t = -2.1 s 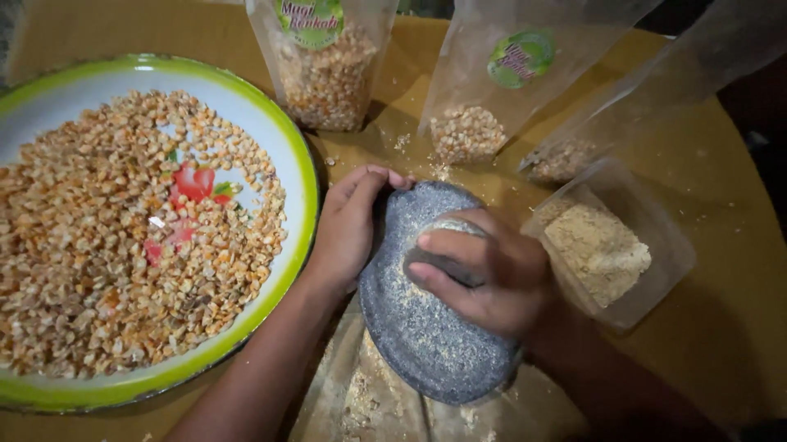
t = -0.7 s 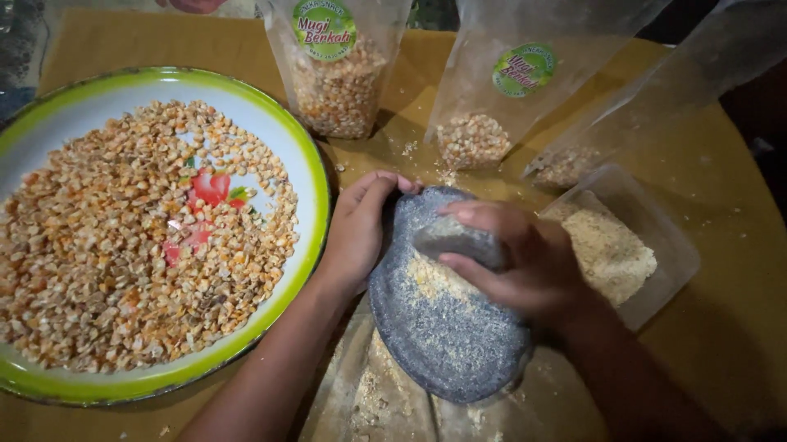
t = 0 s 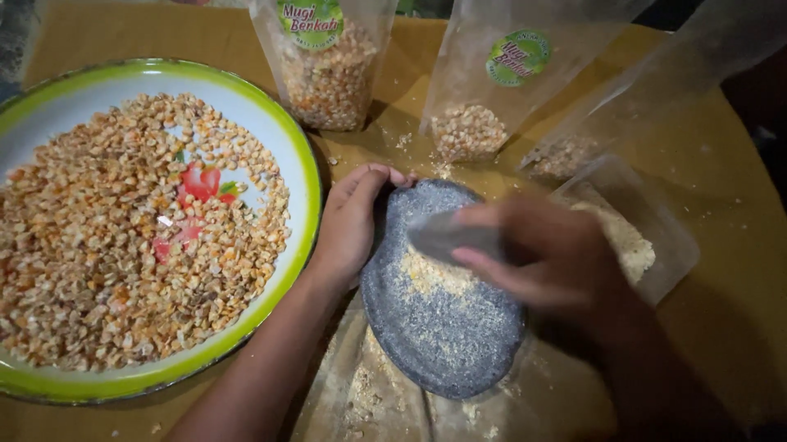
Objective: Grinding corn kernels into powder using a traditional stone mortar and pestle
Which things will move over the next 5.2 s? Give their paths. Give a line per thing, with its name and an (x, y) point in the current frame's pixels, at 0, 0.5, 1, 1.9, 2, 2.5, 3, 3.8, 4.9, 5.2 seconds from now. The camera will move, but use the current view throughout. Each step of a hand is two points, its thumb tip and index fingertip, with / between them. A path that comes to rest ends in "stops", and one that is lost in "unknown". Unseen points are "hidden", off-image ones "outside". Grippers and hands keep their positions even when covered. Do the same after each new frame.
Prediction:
grey stone pestle: (455, 241) (455, 245) (464, 213) (435, 261) (436, 255) (439, 251) (470, 243) (444, 250) (433, 272) (466, 227)
right hand: (460, 258)/(459, 228) (464, 268)/(460, 244) (467, 233)/(462, 192) (438, 291)/(417, 247) (442, 281)/(426, 242) (444, 278)/(419, 234) (472, 259)/(457, 218) (441, 276)/(419, 236) (432, 293)/(402, 258) (459, 245)/(447, 201)

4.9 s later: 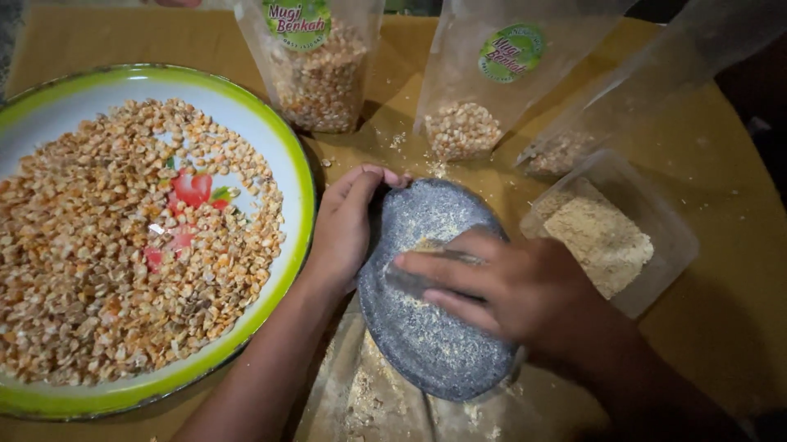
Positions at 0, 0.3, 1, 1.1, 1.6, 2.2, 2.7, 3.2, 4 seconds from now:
grey stone pestle: (430, 274) (463, 228) (432, 256) (430, 261) (443, 257) (439, 248) (434, 271) (454, 268) (436, 257)
right hand: (429, 295)/(398, 261) (456, 246)/(443, 201) (424, 275)/(404, 240) (424, 284)/(406, 249) (439, 282)/(417, 238) (433, 268)/(413, 226) (429, 285)/(404, 249) (450, 284)/(423, 245) (425, 278)/(402, 246)

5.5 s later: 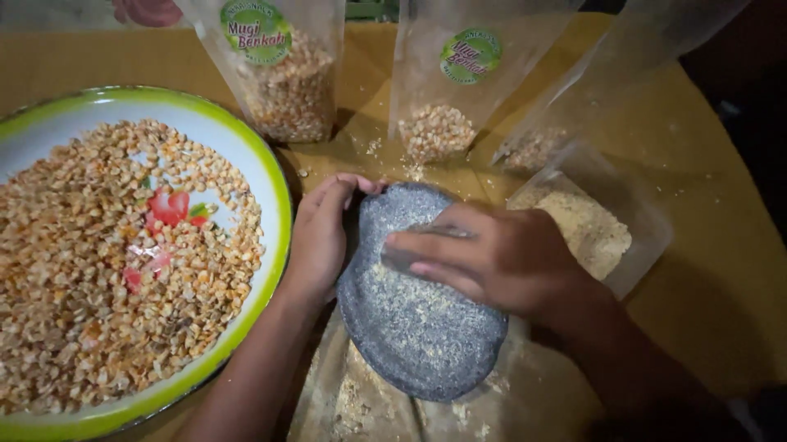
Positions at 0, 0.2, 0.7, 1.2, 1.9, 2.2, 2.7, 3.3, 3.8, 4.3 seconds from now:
grey stone pestle: (428, 249) (452, 227) (418, 245) (411, 264) (415, 243) (413, 255) (408, 268) (417, 248) (410, 265) (433, 301)
right hand: (421, 271)/(396, 241) (439, 237)/(426, 199) (408, 266)/(389, 236) (398, 278)/(379, 256) (401, 257)/(383, 228) (401, 271)/(380, 246) (395, 284)/(372, 260) (406, 263)/(389, 231) (399, 289)/(376, 257) (425, 318)/(396, 299)

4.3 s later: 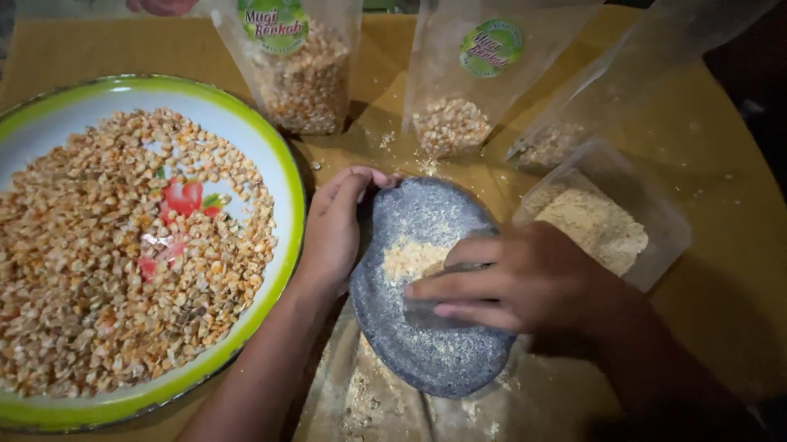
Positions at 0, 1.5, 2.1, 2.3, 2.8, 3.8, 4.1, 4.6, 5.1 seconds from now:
grey stone pestle: (448, 298) (451, 279) (464, 313) (460, 265) (430, 254) (462, 239) (445, 237) (464, 247) (463, 244)
right hand: (439, 315)/(411, 295) (447, 289)/(436, 248) (444, 341)/(442, 305) (442, 291)/(450, 243) (407, 274)/(424, 237) (448, 253)/(467, 204) (420, 261)/(446, 191) (444, 265)/(461, 236) (433, 267)/(440, 241)

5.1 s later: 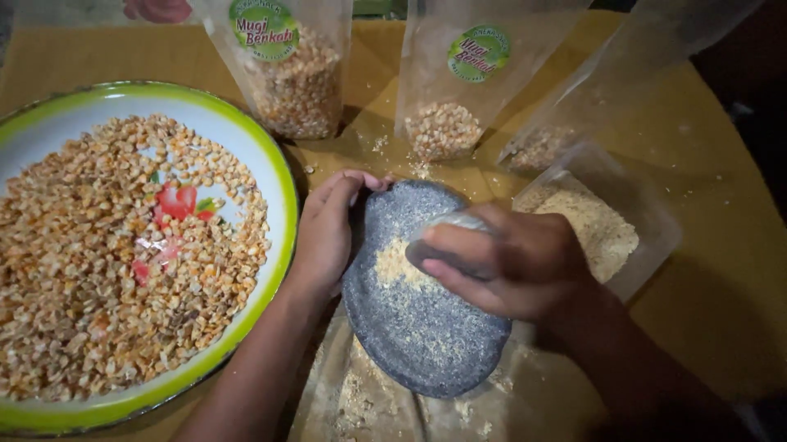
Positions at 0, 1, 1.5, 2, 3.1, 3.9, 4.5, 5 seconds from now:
grey stone pestle: (451, 246) (443, 251) (472, 246) (470, 244) (470, 221) (448, 201) (466, 213) (472, 220)
right hand: (423, 269)/(428, 242) (419, 265)/(423, 233) (452, 269)/(452, 236) (450, 265)/(461, 246) (443, 237)/(456, 201) (429, 214)/(444, 176) (449, 219)/(466, 180) (452, 223)/(465, 191)

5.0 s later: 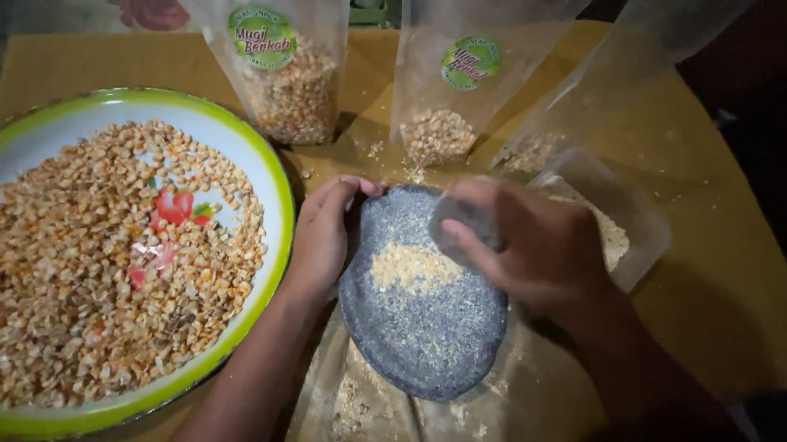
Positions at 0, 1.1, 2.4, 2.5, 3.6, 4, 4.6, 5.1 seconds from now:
grey stone pestle: (466, 223) (445, 245) (442, 240) (448, 233) (451, 208) stops
left hand: (354, 183)/(376, 192) (354, 184)/(376, 191) (355, 183)/(375, 191) (355, 182)/(375, 190) (245, 203)/(231, 209) (262, 211)/(247, 230) (268, 213)/(269, 180) (257, 222)/(230, 233)
right hand: (447, 227)/(458, 195) (424, 252)/(423, 217) (424, 246)/(431, 209) (431, 237)/(442, 208) (432, 211)/(457, 165) stops

